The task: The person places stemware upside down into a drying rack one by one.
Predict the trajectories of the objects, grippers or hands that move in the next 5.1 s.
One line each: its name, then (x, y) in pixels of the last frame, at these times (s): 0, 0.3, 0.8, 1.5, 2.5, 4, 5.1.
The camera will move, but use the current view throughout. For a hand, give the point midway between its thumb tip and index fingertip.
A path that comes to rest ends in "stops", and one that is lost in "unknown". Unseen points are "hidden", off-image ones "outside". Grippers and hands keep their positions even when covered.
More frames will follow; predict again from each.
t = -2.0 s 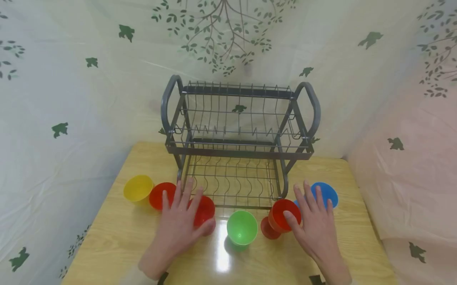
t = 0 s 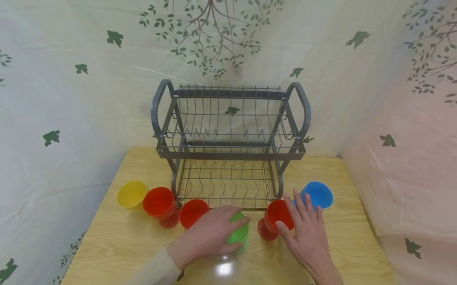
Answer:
green plastic wine glass: (237, 230) (231, 227) (222, 219) (216, 211) (226, 201) (242, 196) (257, 195)
left hand: (248, 231) (242, 228) (228, 219) (205, 211) (201, 198) (218, 196) (214, 192)
right hand: (281, 208) (279, 207) (279, 207) (277, 202) (285, 193) (259, 197) (268, 195)

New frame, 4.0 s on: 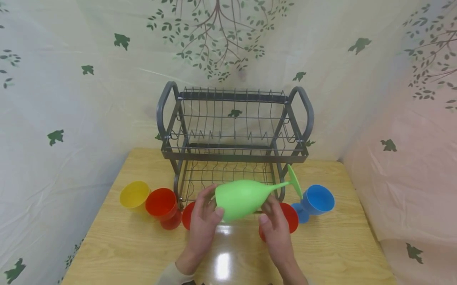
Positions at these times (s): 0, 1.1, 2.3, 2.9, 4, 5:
green plastic wine glass: (246, 198) (260, 196) (270, 194) (292, 184) (322, 148) (301, 106)
left hand: (221, 197) (218, 193) (178, 166) stops
right hand: (262, 199) (271, 197) (281, 195) (303, 188) (333, 151) (311, 103)

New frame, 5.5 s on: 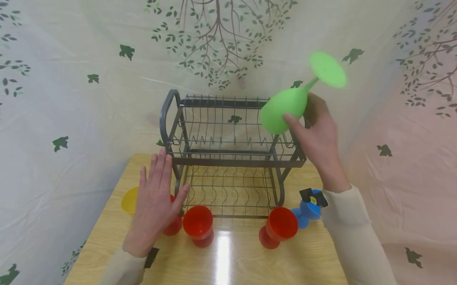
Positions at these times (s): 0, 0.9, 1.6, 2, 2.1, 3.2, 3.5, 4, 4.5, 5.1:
green plastic wine glass: (286, 108) (277, 112) (274, 113) (273, 116) stops
right hand: (295, 102) (284, 105) (279, 106) (277, 108) (277, 109) (284, 108) (289, 112) (298, 135) (298, 156) (293, 166)

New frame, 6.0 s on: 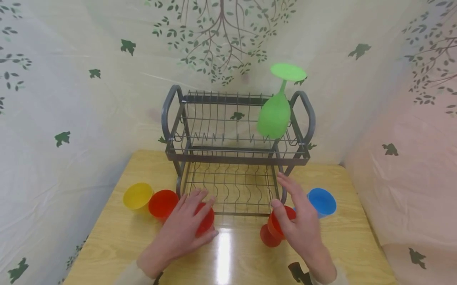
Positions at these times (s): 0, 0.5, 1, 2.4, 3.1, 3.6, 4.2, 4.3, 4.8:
red plastic wine glass: (203, 221) (203, 221) (205, 223) (206, 227) (208, 224) (211, 225) (213, 216) (212, 215) (214, 212)
left hand: (218, 215) (220, 220) (220, 225) (212, 222) (207, 215) (201, 213) (198, 203) (196, 202) (194, 198)
right hand: (275, 188) (272, 193) (275, 197) (274, 200) (269, 202) (269, 201) (268, 197) (268, 197) (265, 200)

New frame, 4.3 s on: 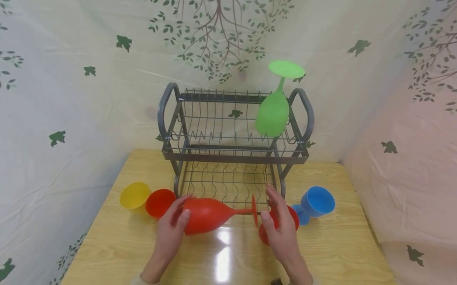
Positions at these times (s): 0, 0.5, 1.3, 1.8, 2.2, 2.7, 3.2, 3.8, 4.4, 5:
red plastic wine glass: (208, 215) (209, 211) (225, 208) (231, 209) (232, 208) (237, 207) (245, 206) (249, 203) (249, 200) (259, 191)
left hand: (192, 201) (190, 197) (205, 195) (211, 195) (211, 195) (207, 196) (198, 195) (182, 179) (177, 168) (177, 167)
right hand: (264, 197) (262, 200) (246, 207) (244, 207) (243, 206) (249, 203) (257, 202) (260, 198) (262, 195) (272, 188)

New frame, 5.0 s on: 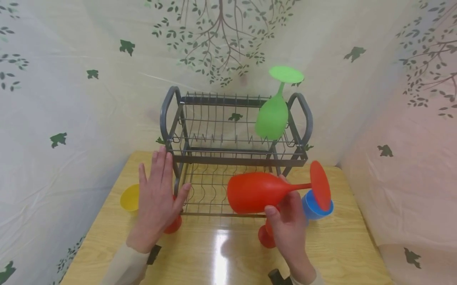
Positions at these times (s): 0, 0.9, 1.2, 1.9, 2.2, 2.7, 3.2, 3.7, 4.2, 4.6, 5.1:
red plastic wine glass: (260, 192) (277, 164) (279, 147) (262, 117) (255, 109) (246, 108) (242, 110) (238, 114) stops
right hand: (273, 189) (290, 160) (291, 142) (275, 109) (267, 100) (254, 99) (246, 101) (241, 104) (240, 108) (239, 108) (241, 105)

